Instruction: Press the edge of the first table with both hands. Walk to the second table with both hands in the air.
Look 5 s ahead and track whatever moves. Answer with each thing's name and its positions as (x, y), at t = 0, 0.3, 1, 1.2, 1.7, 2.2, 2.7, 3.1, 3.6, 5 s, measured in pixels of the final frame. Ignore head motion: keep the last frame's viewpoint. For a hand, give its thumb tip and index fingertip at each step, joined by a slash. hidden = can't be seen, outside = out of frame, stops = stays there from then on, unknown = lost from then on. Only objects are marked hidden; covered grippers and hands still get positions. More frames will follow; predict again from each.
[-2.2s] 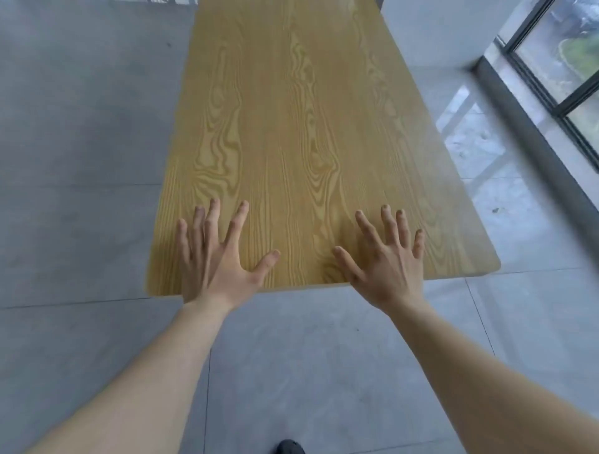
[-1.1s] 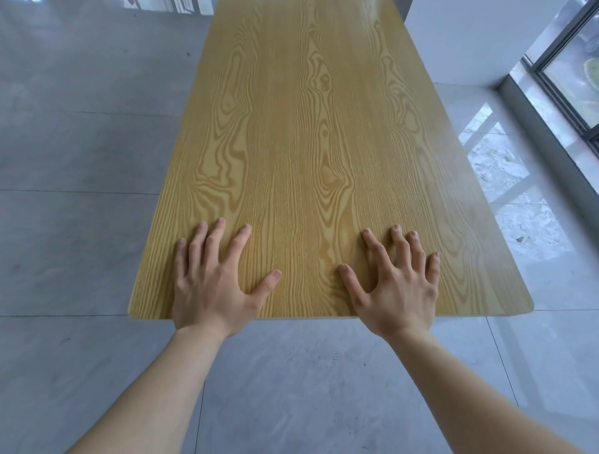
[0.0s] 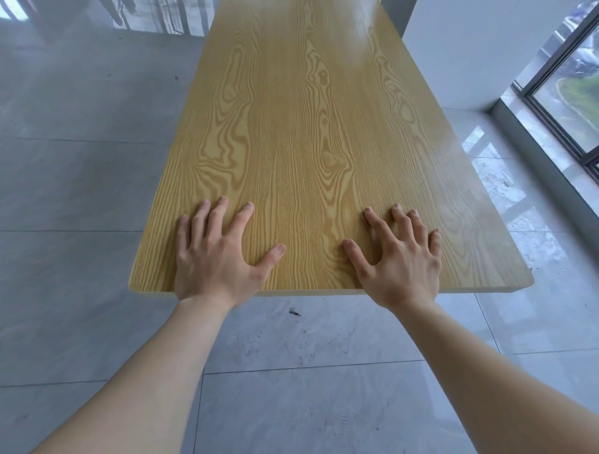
wood-grain table with black base: (314, 117) (313, 110) (321, 100) (321, 100) (321, 100) (321, 100) (321, 100) hidden hidden hidden
left hand: (281, 241)/(248, 200) (282, 217)/(250, 180) (278, 205)/(247, 164) (259, 141)/(226, 98) outside outside outside outside outside outside
right hand: (349, 239)/(371, 210) (344, 216)/(365, 190) (346, 208)/(370, 177) (332, 147)/(362, 113) outside outside outside outside outside outside

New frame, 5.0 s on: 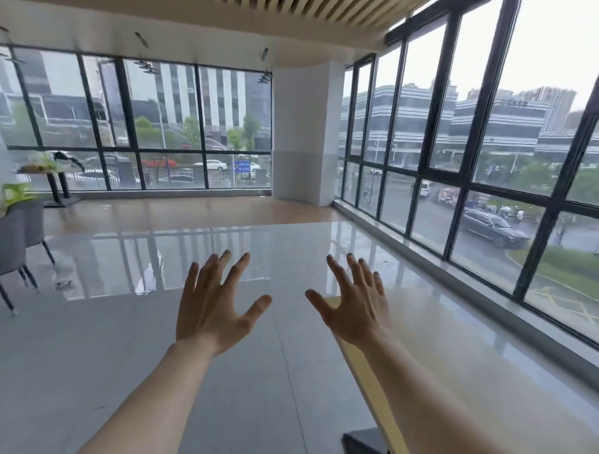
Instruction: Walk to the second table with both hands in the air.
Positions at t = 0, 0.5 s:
left hand: (266, 293)/(246, 251) (269, 215)/(260, 199)
right hand: (309, 289)/(333, 252) (289, 219)/(304, 205)

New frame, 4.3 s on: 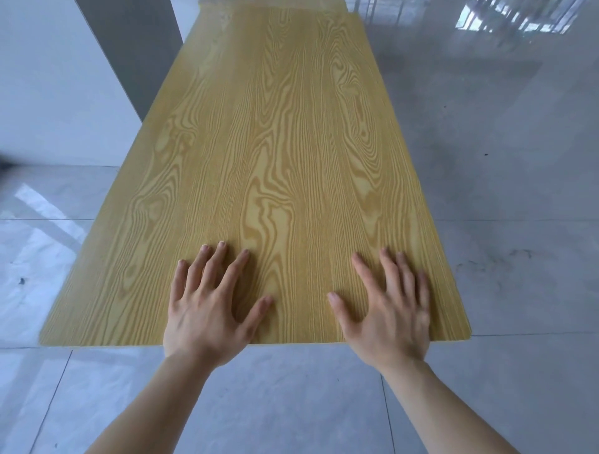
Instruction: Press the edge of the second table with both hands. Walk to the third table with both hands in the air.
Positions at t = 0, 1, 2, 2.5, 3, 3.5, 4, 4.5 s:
wood-grain table with black base: (267, 150) (250, 126) (250, 126) (250, 126) (250, 126) (250, 126) (250, 126) (263, 93)
left hand: (268, 294)/(244, 251) (356, 195)/(312, 137) outside outside outside outside outside (341, 24)/(320, 30)
right hand: (334, 292)/(359, 256) (439, 194)/(458, 150) outside outside outside outside outside (339, 15)/(318, 6)

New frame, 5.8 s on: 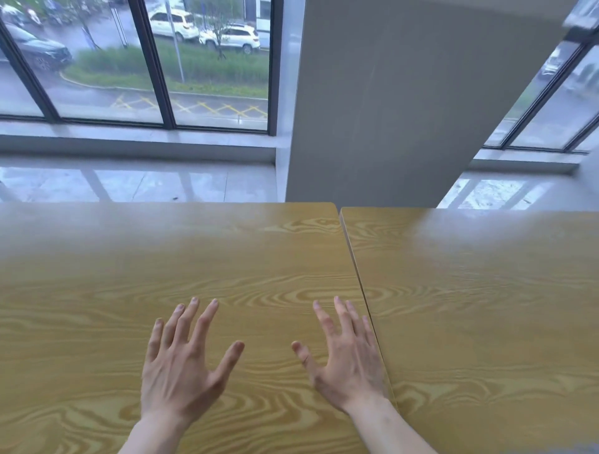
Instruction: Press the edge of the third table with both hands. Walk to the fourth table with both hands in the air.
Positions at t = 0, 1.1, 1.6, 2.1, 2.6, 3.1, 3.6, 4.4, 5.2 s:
wood-grain table with black base: (140, 332) (224, 278) (221, 290) (212, 298) (179, 300) (179, 300) (179, 300) hidden hidden
left hand: (238, 344)/(215, 306) (280, 200)/(266, 207) (286, 204)/(267, 214) (282, 201)/(267, 204) (294, 187)/(282, 174) (320, 188)/(300, 157) outside unknown
right hand: (298, 341)/(318, 297) (290, 203)/(301, 203) (296, 205)/(306, 206) (295, 205)/(305, 203) (314, 195)/(326, 182) (377, 203)/(399, 173) outside unknown

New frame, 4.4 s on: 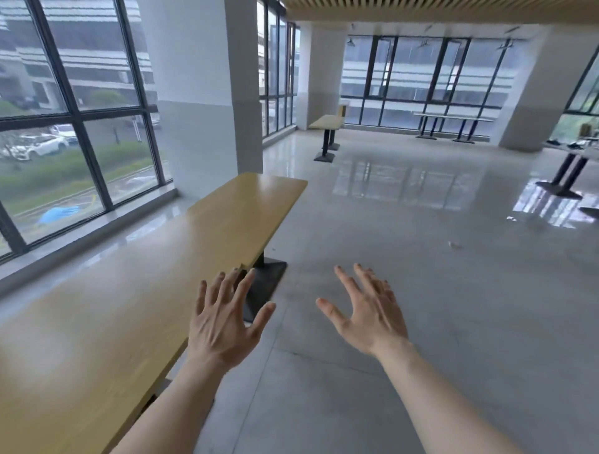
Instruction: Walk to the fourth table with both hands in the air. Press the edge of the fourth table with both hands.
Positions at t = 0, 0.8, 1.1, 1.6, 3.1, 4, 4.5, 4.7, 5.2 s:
wood-grain table with black base: (245, 212) (245, 212) (245, 212) (245, 212) (228, 233) stops
left hand: (271, 300)/(252, 266) (339, 189)/(323, 183) (328, 175)/(311, 171) (283, 190)/(266, 190) (250, 231)/(235, 235) (247, 228)/(230, 231) (210, 200)/(192, 202) (189, 194)/(171, 196) (170, 198)/(154, 200)
right hand: (323, 298)/(338, 263) (362, 185)/(364, 178) (346, 170)/(344, 165) (291, 183)/(285, 179) (262, 221)/(255, 218) (258, 217)/(253, 216) (224, 188)/(218, 190) (205, 183)/(200, 185) (184, 189)/(181, 190)

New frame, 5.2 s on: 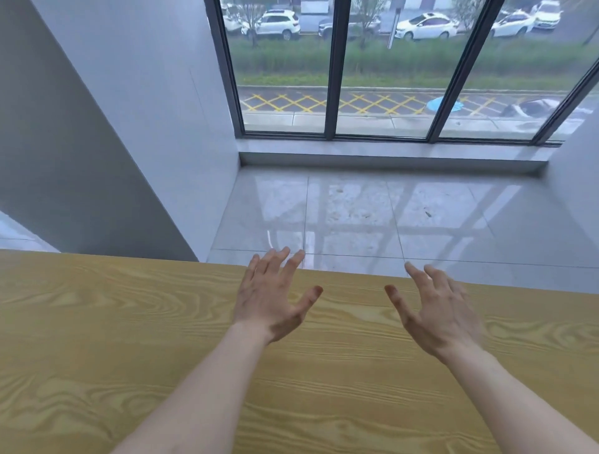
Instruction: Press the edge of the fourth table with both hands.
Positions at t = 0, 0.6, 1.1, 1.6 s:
wood-grain table with black base: (449, 384) (415, 393) (408, 395) (403, 395)
left hand: (317, 285)/(302, 248) (328, 275)/(320, 253) (327, 273)/(301, 282) (322, 272)/(297, 280)
right hand: (392, 285)/(409, 261) (360, 267)/(375, 277) (359, 264)/(376, 289) (356, 261)/(372, 287)

